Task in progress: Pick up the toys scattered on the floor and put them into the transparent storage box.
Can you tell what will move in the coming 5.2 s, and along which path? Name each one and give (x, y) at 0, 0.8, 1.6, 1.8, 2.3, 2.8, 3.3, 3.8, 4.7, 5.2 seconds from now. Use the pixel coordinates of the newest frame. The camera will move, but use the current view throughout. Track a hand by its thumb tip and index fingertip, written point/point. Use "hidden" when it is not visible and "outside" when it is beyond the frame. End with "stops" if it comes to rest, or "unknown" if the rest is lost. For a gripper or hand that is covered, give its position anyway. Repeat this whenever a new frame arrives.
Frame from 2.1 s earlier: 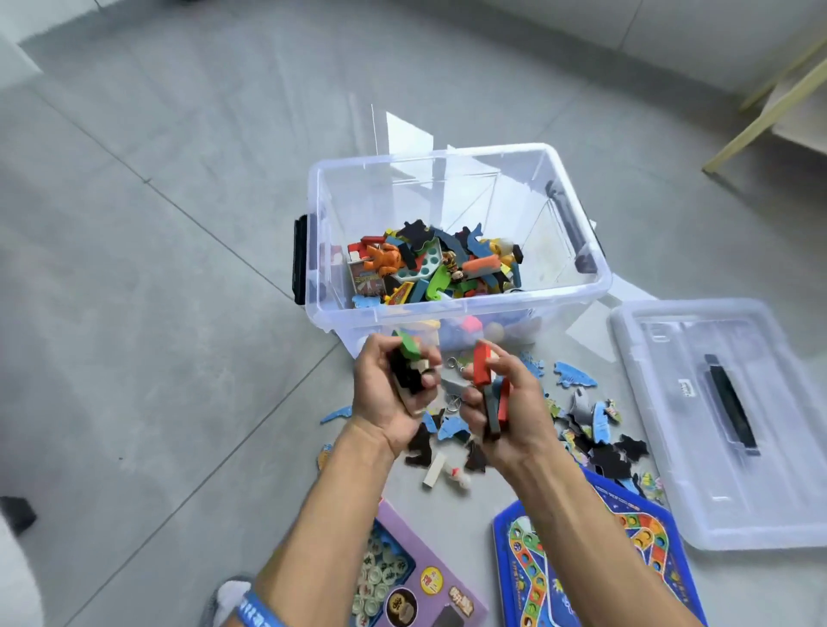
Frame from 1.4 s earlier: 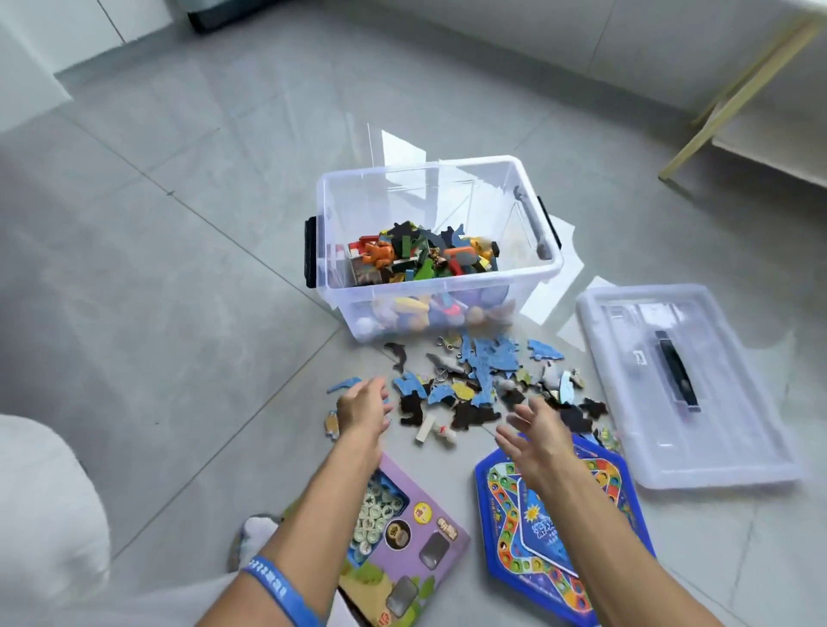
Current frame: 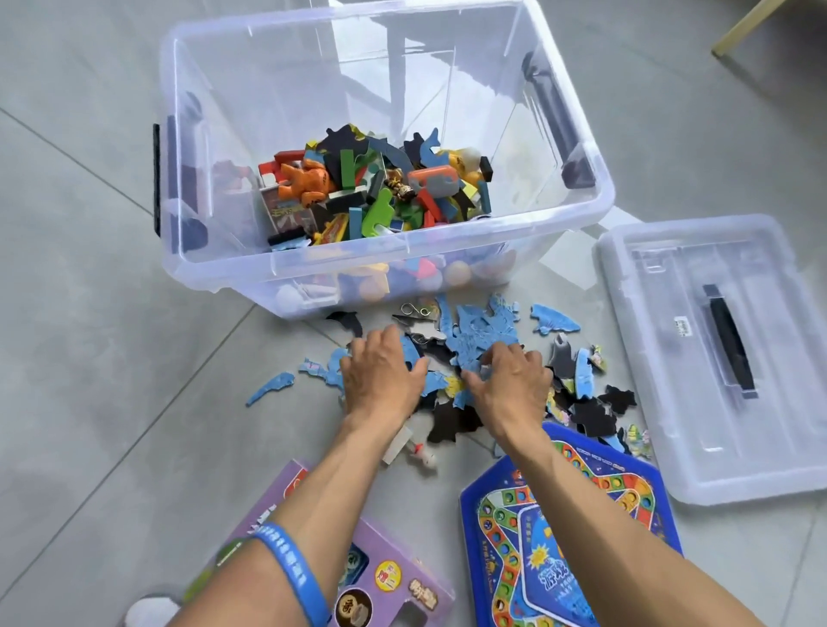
bunch of blue puzzle pieces: (421, 362) (438, 343) (410, 365) (372, 353) (412, 357) (387, 338) (414, 365) (401, 373) (384, 385) (386, 377)
small stack of dark and blue puzzle pieces: hidden hidden hidden hidden hidden hidden hidden (488, 333) (456, 366) (469, 338)
left hand: (421, 350)/(393, 327) (454, 355)/(447, 361) (418, 352)/(427, 345) (385, 353)/(390, 349) (420, 364)/(394, 328) (401, 344)/(386, 328) (431, 356)/(424, 355) (409, 373)/(395, 367) (392, 382)/(376, 376) (395, 383)/(380, 377)
right hand: (470, 365)/(488, 361) (488, 353)/(495, 330) (561, 333)/(557, 308) (545, 338)/(544, 331) (460, 358)/(472, 333) (465, 354)/(483, 350) (423, 366)/(431, 357) (482, 343)/(522, 318) (441, 403)/(455, 338) (453, 349)/(467, 345)

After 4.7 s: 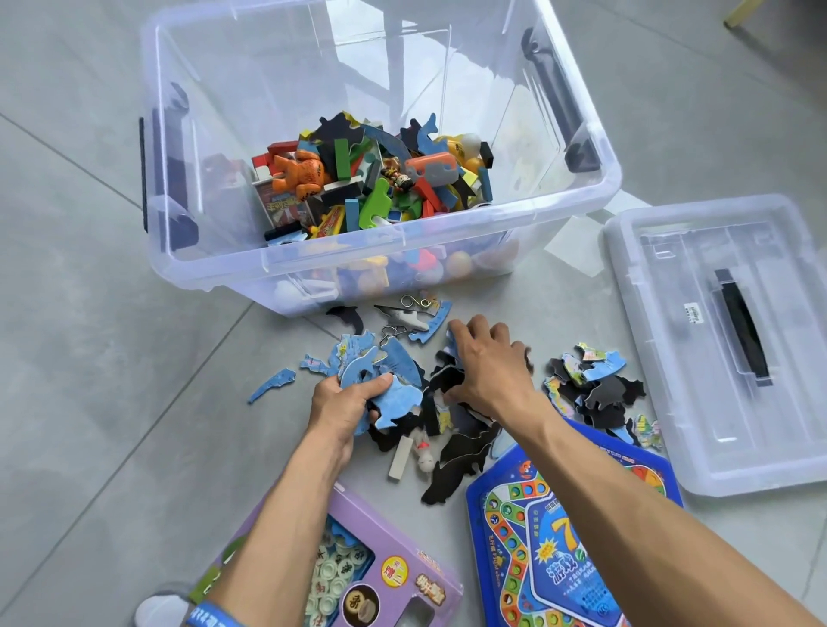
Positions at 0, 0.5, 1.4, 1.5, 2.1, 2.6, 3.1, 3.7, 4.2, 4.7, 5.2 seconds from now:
bunch of blue puzzle pieces: (385, 380) (387, 372) (383, 164) stops
small stack of dark and blue puzzle pieces: (459, 359) (470, 331) hidden hidden hidden hidden hidden hidden hidden hidden hidden
bunch of black and blue puzzle pieces: hidden hidden hidden hidden (401, 425) (401, 425) (396, 429) (412, 406) (411, 405) (426, 401) (440, 418)
large bunch of black and blue puzzle pieces: hidden hidden hidden hidden (475, 586) (461, 443) (452, 454) (455, 447) (463, 446) (461, 445) (538, 397)
left hand: (393, 377)/(377, 372) (396, 379)/(381, 373) (167, 373)/(255, 363) (198, 559)/(278, 509) (286, 560)/(297, 572) (411, 438)/(391, 403) (416, 447)/(382, 418) (417, 412)/(405, 381) (408, 404)/(408, 399) (431, 409)/(425, 403) (449, 400)/(427, 390)
right hand: (444, 397)/(456, 331) (454, 343)/(468, 338) (629, 309)/(553, 332) (651, 449)/(574, 432) (558, 543)/(544, 548) (448, 451)/(491, 437) (445, 440)/(481, 426) (446, 476)/(469, 440) (458, 446)/(480, 427) (456, 460)/(476, 429) (516, 395)/(543, 379)

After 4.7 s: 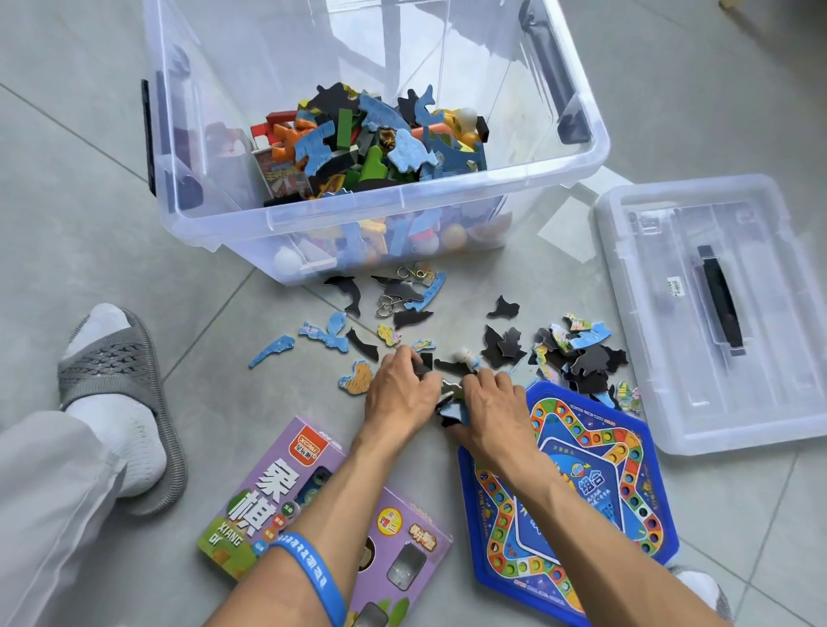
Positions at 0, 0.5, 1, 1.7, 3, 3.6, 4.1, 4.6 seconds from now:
bunch of black and blue puzzle pieces: (421, 366) (434, 383) (446, 378) (391, 367) hidden hidden hidden hidden
large bunch of black and blue puzzle pieces: (454, 406) (527, 358) (581, 345) (519, 301) (393, 155) stops
bunch of small blue animal puzzle pieces: hidden hidden hidden hidden (349, 330) (385, 391) (256, 352) (300, 361)
left hand: (426, 372)/(420, 368) (443, 365)/(422, 357) (451, 368)/(461, 369) (396, 296)/(405, 309) (360, 329)/(344, 310) (393, 352)/(407, 357) (261, 356)/(253, 343) (303, 365)/(290, 364)
right hand: (448, 422)/(468, 394) (506, 359)/(532, 344) (559, 373)/(587, 334) (487, 241)/(480, 259) (412, 322)/(411, 301) (396, 360)/(392, 360) (365, 384)/(356, 365) (365, 377)/(360, 369)

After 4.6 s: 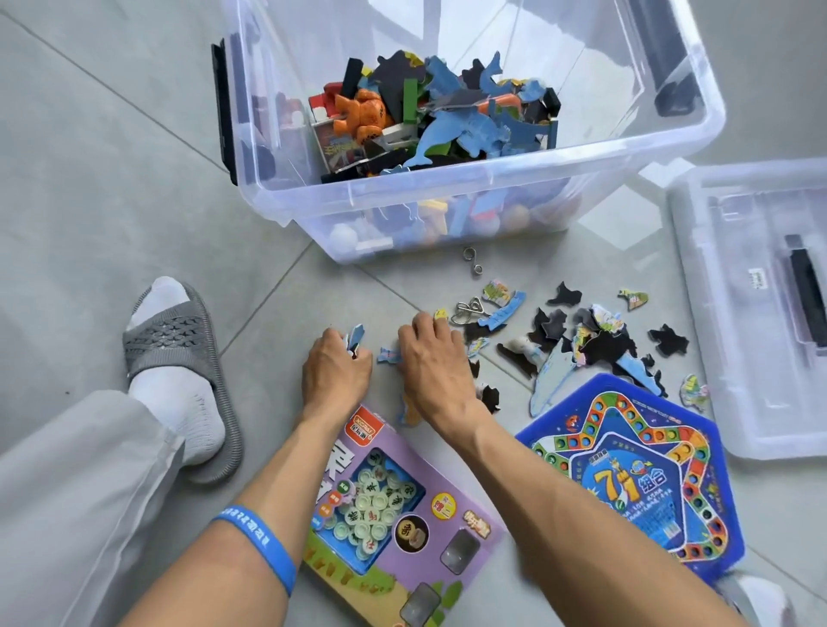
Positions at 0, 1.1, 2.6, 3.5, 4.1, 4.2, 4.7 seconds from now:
bunch of small blue animal puzzle pieces: (354, 341) (419, 391) (446, 361) (456, 382) (482, 67) hidden hidden
bunch of light blue and gray puzzle pieces: (501, 313) (501, 318) (552, 375) (533, 358) (515, 78) stops
left hand: (358, 346)/(344, 344) (428, 403)/(413, 381) (458, 375)/(457, 384) (473, 356)/(483, 354) outside/(427, 45) (459, 187)/(468, 196) (565, 375)/(557, 343)
right hand: (419, 360)/(414, 352) (505, 322)/(498, 317) (583, 381)/(551, 358) (555, 370)/(559, 362) outside/(705, 60) (718, 215)/(692, 233) (684, 416)/(694, 412)

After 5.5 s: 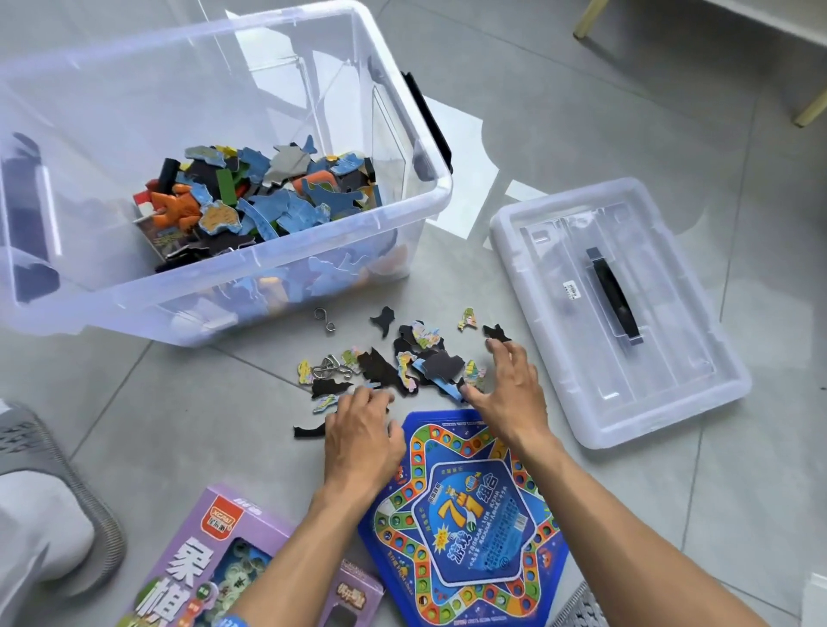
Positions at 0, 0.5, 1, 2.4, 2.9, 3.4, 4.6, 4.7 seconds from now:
stack of black puzzle pieces: (407, 368) (419, 363) (420, 371) (361, 347) (162, 102) (185, 165) stops
few small dark puzzle pieces: (495, 336) (459, 339) (446, 365) (417, 382) (222, 85) hidden hidden hidden
white block with black puzzle pieces: (351, 503) (351, 503) (351, 503) (351, 503) (351, 503) (335, 500) (313, 454) (303, 457)
left hand: (396, 409)/(392, 379) (422, 391)/(424, 341) (420, 388)/(411, 351) (377, 365)/(362, 357) outside/(50, 60) (330, 511)/(317, 496) (322, 448)/(313, 448) (317, 450)/(305, 453)
right hand: (461, 387)/(488, 344) (443, 395)/(461, 325) (440, 390)/(452, 365) (411, 384)/(432, 383) (259, 40)/(266, 108) (377, 482)/(365, 455) (367, 417)/(395, 371) (366, 417)/(400, 364)

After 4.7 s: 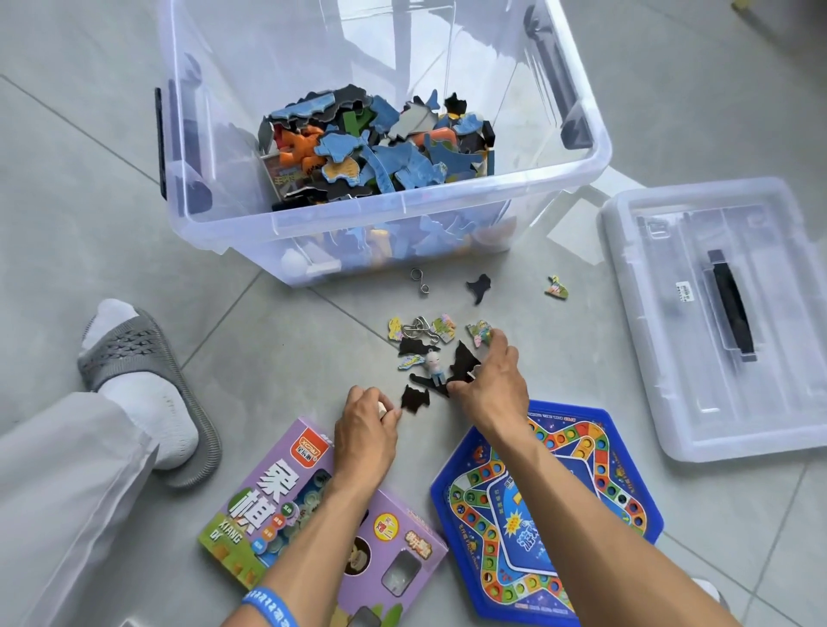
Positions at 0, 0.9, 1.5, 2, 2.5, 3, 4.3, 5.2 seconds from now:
white block with black puzzle pieces: (385, 408) (399, 407) (415, 399) (420, 394) (415, 395) (318, 157) (375, 201) (375, 201)
bunch of black puzzle pieces: (464, 362) (481, 344) (437, 367) (435, 361) (430, 358) (484, 126) (421, 121) (421, 121)
small colorful pieces and metal rings: (411, 331) (411, 331) (411, 331) (411, 331) (411, 331) (411, 331) (418, 341) (424, 349)
small colorful puzzle piece: (556, 288) (556, 288) (556, 288) (556, 288) (556, 288) hidden (546, 296) (496, 312)
small black puzzle piece: (479, 288) (479, 288) (479, 288) (479, 288) (479, 288) (479, 288) (479, 288) (488, 311)
left hand: (400, 405)/(389, 405) (389, 401)/(396, 385) (422, 398)/(415, 386) (424, 392)/(418, 385) (418, 392)/(416, 385) (356, 128)/(345, 149) (412, 363)/(416, 344) (429, 354)/(422, 342)
right hand: (450, 382)/(490, 337) (477, 352)/(493, 329) (431, 376)/(439, 351) (429, 374)/(439, 347) (428, 372)/(435, 345) (455, 103)/(465, 99) (545, 298)/(546, 293) (475, 311)/(492, 305)

